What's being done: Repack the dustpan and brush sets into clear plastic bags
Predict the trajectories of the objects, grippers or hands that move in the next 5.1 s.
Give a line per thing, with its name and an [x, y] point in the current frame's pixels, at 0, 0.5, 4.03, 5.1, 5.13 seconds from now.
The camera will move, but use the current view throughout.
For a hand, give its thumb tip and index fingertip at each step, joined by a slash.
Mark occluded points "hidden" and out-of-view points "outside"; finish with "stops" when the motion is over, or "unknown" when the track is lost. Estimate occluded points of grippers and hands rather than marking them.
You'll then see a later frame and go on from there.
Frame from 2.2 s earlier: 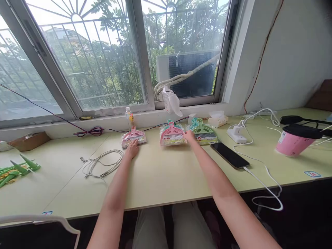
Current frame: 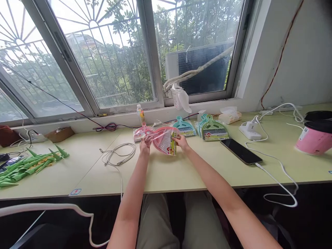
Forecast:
pink dustpan: [164, 139] [173, 132] [160, 156] stops
pink hand brush: [165, 141] [175, 134] [192, 155] [186, 155] [186, 155]
colorful paper label card: [172, 144] [181, 138] hidden hidden hidden
clear plastic bag: [157, 138] hidden [121, 150] stops
right hand: [170, 137]/[173, 136] [179, 132]/[182, 132] [194, 143]/[193, 143] [183, 147]/[186, 147] [181, 148]/[185, 148]

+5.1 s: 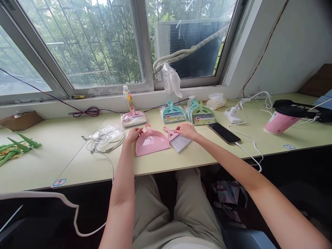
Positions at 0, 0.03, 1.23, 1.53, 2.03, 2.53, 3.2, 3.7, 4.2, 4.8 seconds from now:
pink dustpan: [151, 142] [152, 142] [162, 141] [161, 139] [161, 141] [163, 138] [147, 124] [143, 125] [142, 125] [139, 120]
pink hand brush: [177, 139] [177, 139] [166, 140] [164, 140] [164, 142] [164, 141] [148, 126] [144, 127] [144, 126] [140, 121]
colorful paper label card: hidden hidden [196, 134] [196, 134] [196, 134] [196, 134] [194, 134] [184, 161] [163, 140] [144, 121]
left hand: [145, 127]/[143, 134] [145, 127]/[143, 134] [147, 130]/[147, 124] [139, 131]/[145, 124] [148, 134]/[152, 134] [148, 134]/[153, 132] [144, 124]/[142, 122] [142, 126]/[138, 123] [141, 126]/[138, 124] [144, 126]/[138, 124]
right hand: [175, 131]/[177, 132] [173, 133]/[176, 133] [160, 133]/[163, 133] [156, 134]/[160, 133] [156, 134]/[158, 134] [157, 135]/[159, 133] [190, 144]/[188, 134] [198, 173]/[183, 168] unknown

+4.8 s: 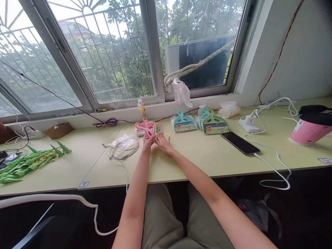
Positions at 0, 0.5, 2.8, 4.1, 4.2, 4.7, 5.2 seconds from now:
pink dustpan: [151, 129] [157, 130] [158, 133] [165, 133] [166, 133] [167, 135] [160, 134]
pink hand brush: [153, 130] [158, 132] [159, 133] [166, 133] [167, 134] [168, 136] [161, 135]
colorful paper label card: [157, 130] [163, 134] [165, 134] [170, 134] [171, 134] [172, 135] [166, 135]
clear plastic bag: [123, 145] [123, 145] hidden [141, 144] [141, 145] [143, 143] [145, 134]
right hand: [155, 139]/[156, 134] [164, 134]/[163, 132] [164, 137]/[165, 134] [171, 136]/[171, 132] [172, 136]/[173, 132] [173, 137]/[173, 133] [167, 137]/[167, 133]

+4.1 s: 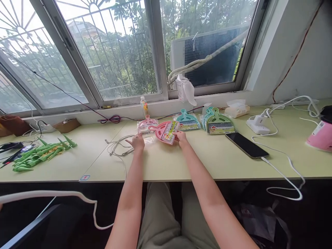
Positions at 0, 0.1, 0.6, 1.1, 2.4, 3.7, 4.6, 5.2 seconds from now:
pink dustpan: [165, 131] [166, 131] [168, 134] [160, 132] [157, 129] [166, 125] [162, 128] [163, 127]
pink hand brush: [167, 131] [167, 132] [169, 134] [161, 133] [158, 131] [167, 126] [163, 129] [164, 129]
colorful paper label card: [171, 132] [172, 132] [173, 134] [167, 133] [162, 131] [169, 129] [165, 132] [166, 132]
clear plastic bag: [142, 141] [142, 143] [143, 141] [145, 131] [151, 127] [163, 124] [160, 127] [161, 126]
left hand: [142, 133]/[141, 135] [144, 133]/[140, 137] [143, 139]/[145, 139] [148, 131]/[147, 128] unknown
right hand: [172, 134]/[172, 131] [173, 134]/[174, 131] [174, 136]/[174, 132] [168, 135]/[168, 132] [161, 133]/[164, 131] [170, 131]/[171, 128] [166, 134]/[167, 131] [166, 133]/[167, 130]

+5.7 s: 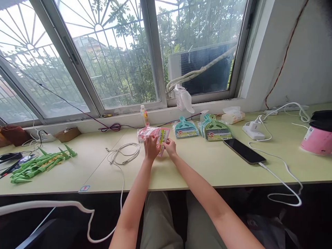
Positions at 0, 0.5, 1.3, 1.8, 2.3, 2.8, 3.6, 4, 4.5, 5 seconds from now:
pink dustpan: [158, 138] [151, 138] [154, 137] [163, 133] stops
pink hand brush: [160, 139] [153, 137] [156, 137] [164, 134] stops
colorful paper label card: [163, 140] [158, 138] [161, 136] [166, 137] stops
clear plastic bag: [157, 137] [149, 138] [153, 137] [163, 134] stops
left hand: [159, 143]/[159, 138] [155, 143]/[157, 134] [162, 141]/[159, 132] [159, 137]/[160, 135] [154, 136]/[156, 133] [160, 139]/[158, 133] [161, 139]/[158, 132] [164, 141]/[162, 137] stops
right hand: [162, 143]/[163, 140] [158, 147]/[157, 142] [160, 143]/[160, 140] [167, 138]/[168, 136] [167, 138]/[168, 135] [165, 139]/[168, 137] [166, 138]/[169, 135] [168, 139]/[172, 136] stops

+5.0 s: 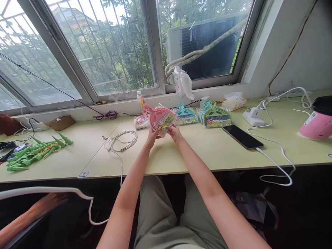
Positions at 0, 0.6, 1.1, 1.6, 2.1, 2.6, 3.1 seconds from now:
pink dustpan: [162, 120] [162, 121] [162, 122] [156, 127] [152, 127] [156, 129] [158, 128]
pink hand brush: [163, 121] [163, 122] [163, 124] [157, 128] [152, 128] [156, 130] [159, 129]
colorful paper label card: [166, 124] [166, 125] [166, 128] [159, 131] [154, 130] [158, 133] [162, 132]
clear plastic bag: [162, 120] [162, 122] [163, 123] [156, 128] [152, 129] [156, 130] [159, 129]
left hand: [162, 128]/[158, 124] [160, 131]/[157, 126] [161, 132]/[159, 126] [152, 132]/[150, 131] [145, 134]/[147, 133] [150, 136]/[151, 134] [155, 138]/[156, 135]

